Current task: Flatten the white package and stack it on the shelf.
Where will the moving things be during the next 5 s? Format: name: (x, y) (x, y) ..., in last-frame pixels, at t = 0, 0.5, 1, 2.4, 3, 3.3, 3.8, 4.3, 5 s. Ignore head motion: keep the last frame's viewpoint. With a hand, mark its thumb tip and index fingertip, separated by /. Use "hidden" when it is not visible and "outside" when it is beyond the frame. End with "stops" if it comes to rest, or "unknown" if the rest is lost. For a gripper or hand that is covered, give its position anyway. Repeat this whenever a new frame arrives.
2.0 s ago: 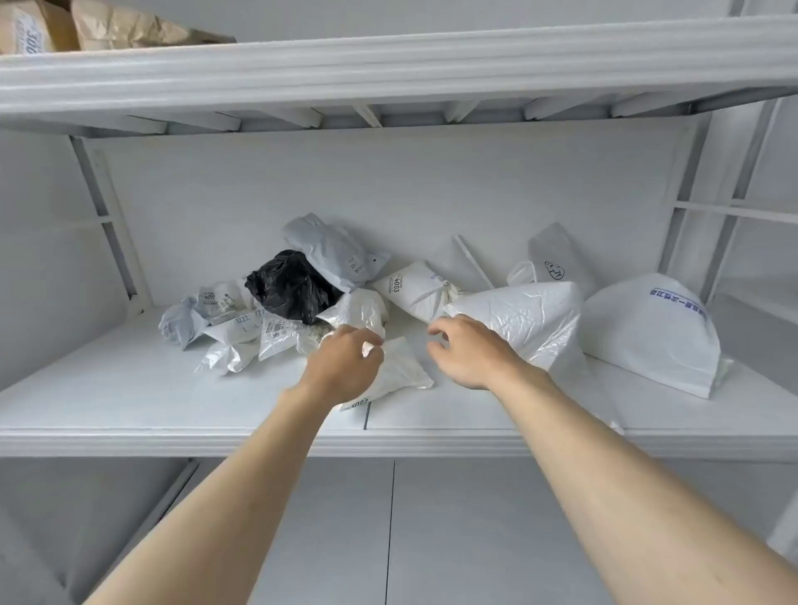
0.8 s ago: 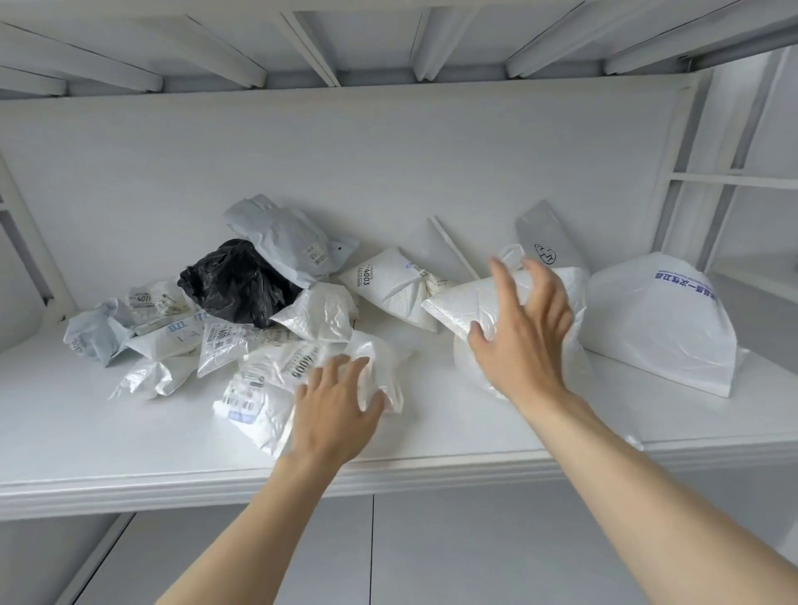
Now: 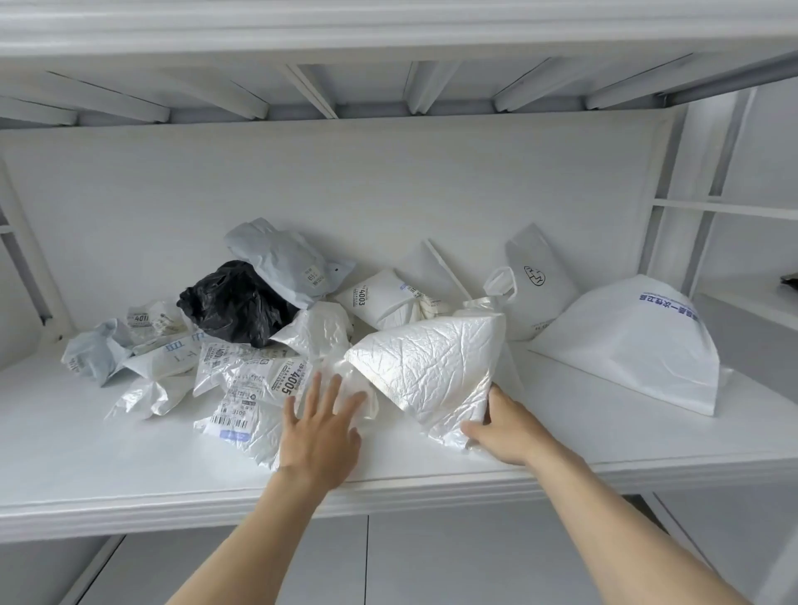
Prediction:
plain white bubble mailer: (439, 368) (441, 387) (469, 415) (480, 425) (467, 433) (469, 430) stops
left hand: (355, 424)/(363, 393) (363, 330)/(375, 333) (379, 440)/(377, 401) (477, 406)/(469, 365) (459, 372)/(453, 348) (460, 377)/(450, 354) (452, 379)/(450, 360) stops
right hand: (466, 424)/(470, 395) (492, 404)/(475, 403) (521, 405)/(524, 429) (502, 405)/(518, 405) (471, 371)/(479, 347) (471, 380)/(476, 359) (472, 385)/(475, 364) stops

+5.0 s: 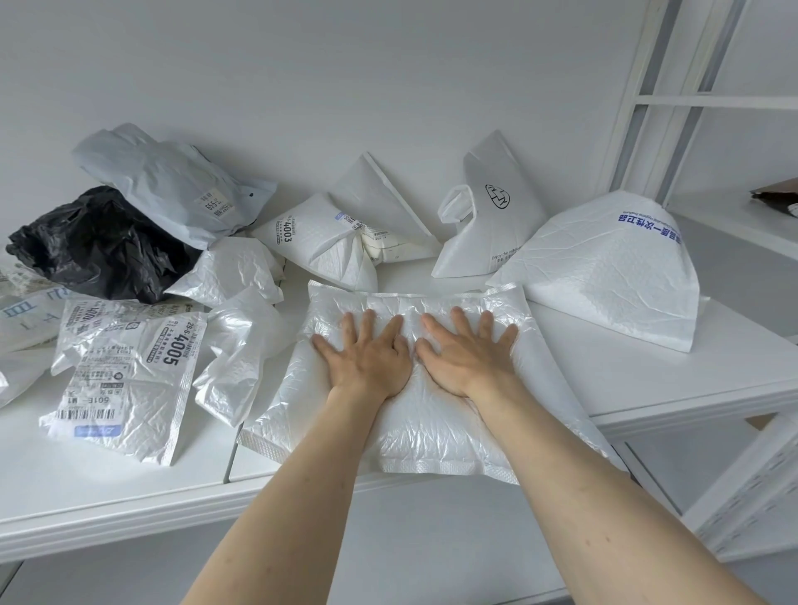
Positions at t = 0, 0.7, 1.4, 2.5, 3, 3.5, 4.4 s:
plain white bubble mailer: (419, 380) (420, 379) (422, 378) (411, 346) (588, 416) (524, 433) (411, 389)
left hand: (400, 333)/(397, 311) (397, 335)/(397, 316) (398, 337)/(397, 319) (435, 307)/(458, 326) (283, 331)/(317, 329) (425, 409)/(419, 418) (374, 313)/(364, 297)
right hand: (422, 336)/(426, 310) (420, 340)/(424, 314) (421, 341)/(425, 318) (419, 155)/(468, 130) (374, 384)/(367, 340) (451, 363)/(433, 342) (383, 320)/(394, 291)

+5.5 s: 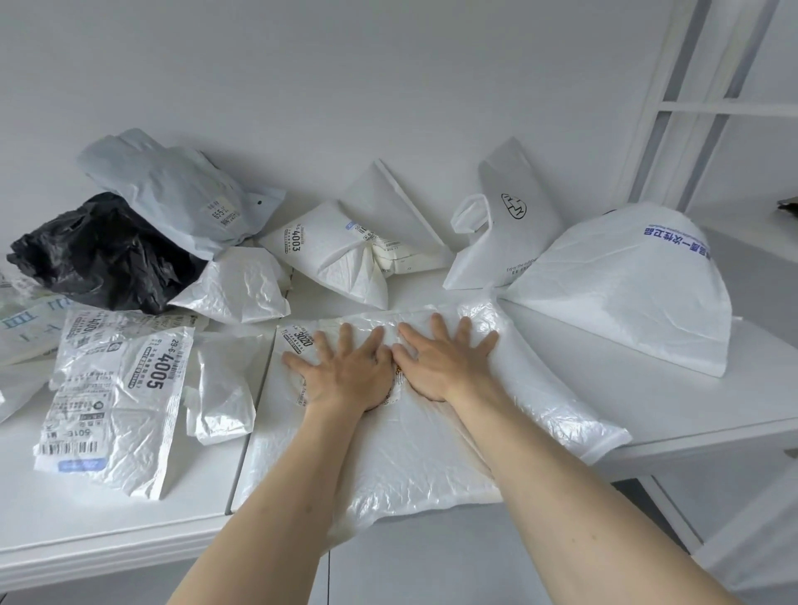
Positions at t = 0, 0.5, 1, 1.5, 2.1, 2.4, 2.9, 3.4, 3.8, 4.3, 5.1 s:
plain white bubble mailer: (418, 412) (412, 422) (415, 422) (401, 416) (411, 415) (419, 409) (430, 410) (421, 418) (424, 425) (539, 423) (539, 423)
white Deeyeo mailer with blue lettering: (636, 284) (636, 284) (636, 284) (636, 284) (636, 284) (636, 284) (636, 284) (635, 263) (595, 246) (373, 253) (392, 379)
left hand: (381, 344)/(379, 322) (373, 358)/(362, 338) (375, 364)/(365, 344) (383, 351)/(375, 327) (369, 364)/(365, 337) (399, 378)/(384, 346) (397, 371)/(384, 340) (395, 370)/(384, 341) (381, 386)/(385, 385) (229, 291)/(297, 312) (307, 270)/(304, 248)
right hand: (395, 343)/(401, 320) (394, 400)/(419, 346) (397, 383)/(425, 348) (392, 340)/(411, 314) (414, 347)/(423, 331) (440, 361)/(450, 335) (594, 348)/(596, 338) (593, 334)/(609, 314) (599, 322)/(593, 236) (465, 348)/(411, 324) (442, 267)/(443, 220)

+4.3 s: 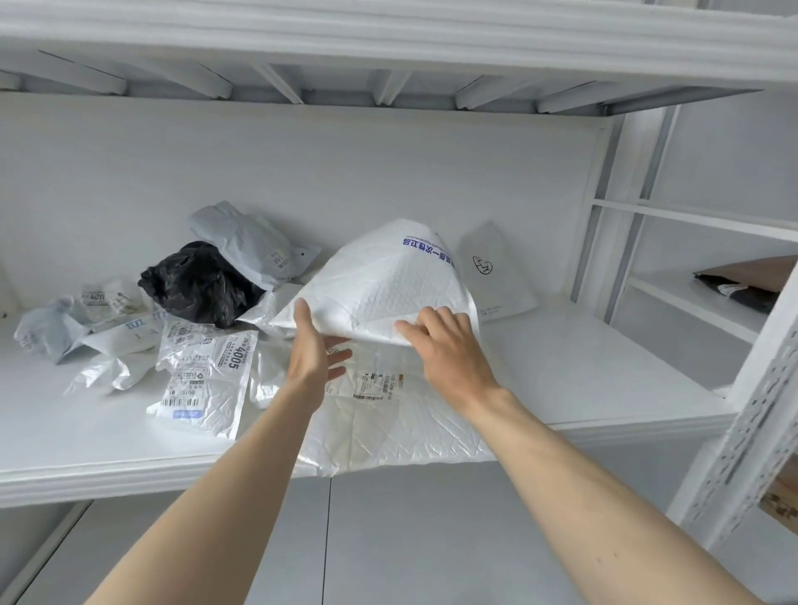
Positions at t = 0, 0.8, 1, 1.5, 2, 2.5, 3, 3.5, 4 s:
white Deeyeo mailer with blue lettering: (387, 287) (393, 371) (398, 372) (396, 381) stops
left hand: (305, 303)/(336, 322) (347, 295)/(343, 283) (392, 304)/(390, 277) (381, 352)/(380, 323) (383, 352)/(383, 327) (383, 353)/(382, 330) (383, 352)/(383, 336) (384, 353)/(383, 340) (384, 356)/(382, 347)
right hand: (437, 342)/(407, 329) (427, 297)/(429, 270) (409, 294)/(409, 277) (395, 346)/(407, 317) (396, 349)/(405, 321) (396, 349)/(404, 324) (397, 351)/(403, 331) (399, 353)/(402, 339) (399, 356)/(403, 343)

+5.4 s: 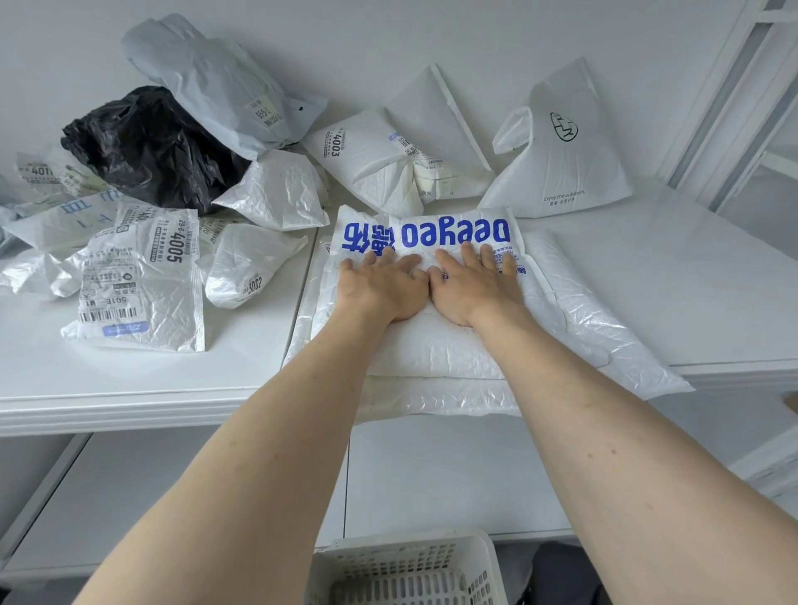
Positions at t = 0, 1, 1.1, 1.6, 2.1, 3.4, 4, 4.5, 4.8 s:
white Deeyeo mailer with blue lettering: (434, 297) (432, 298) (432, 298) (431, 299) (431, 300) (447, 316) (441, 327) (435, 325) (433, 328)
left hand: (416, 267)/(413, 250) (415, 271)/(414, 249) (414, 271)/(414, 249) (415, 273)/(415, 250) (416, 277)/(415, 254) (285, 315)/(353, 337) (424, 223)/(416, 208) (410, 249)/(410, 228) (412, 252)/(409, 232)
right hand: (436, 266)/(442, 246) (437, 267)/(440, 249) (437, 268)/(440, 248) (437, 270)/(440, 248) (433, 272)/(438, 251) (597, 321)/(545, 307) (444, 225)/(450, 206) (429, 253)/(434, 231) (427, 252)/(432, 235)

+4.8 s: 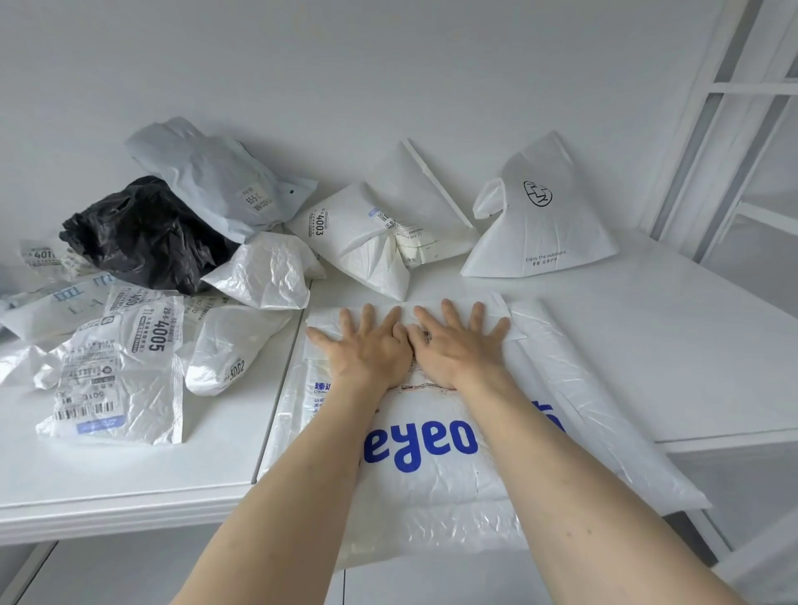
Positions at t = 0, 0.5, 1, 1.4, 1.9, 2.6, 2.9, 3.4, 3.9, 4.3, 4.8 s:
plain white bubble mailer: (567, 399) (567, 399) (567, 399) (567, 399) (567, 399) (567, 399) (556, 421) (536, 419) (459, 513) stops
white Deeyeo mailer with blue lettering: (420, 403) (421, 404) (431, 401) (427, 403) (431, 422) (437, 409) (430, 402) (330, 323) (349, 319) (444, 339) (434, 376)
left hand: (397, 323)/(395, 301) (399, 324)/(395, 303) (397, 323)/(397, 301) (400, 330)/(398, 309) (339, 363)/(343, 342) (355, 380)/(360, 353) (368, 369)/(339, 323) (229, 260)/(205, 186) (207, 242)/(161, 166) (333, 300)/(316, 258) (361, 340)/(347, 315)
right hand: (412, 323)/(417, 303) (414, 325)/(419, 304) (416, 378)/(435, 334) (405, 384)/(431, 348) (522, 380)/(531, 350) (531, 397)/(556, 382) (545, 357)/(555, 377) (655, 375)/(639, 394) (505, 552)/(496, 579) (654, 398)/(605, 390) (538, 371)/(526, 364)

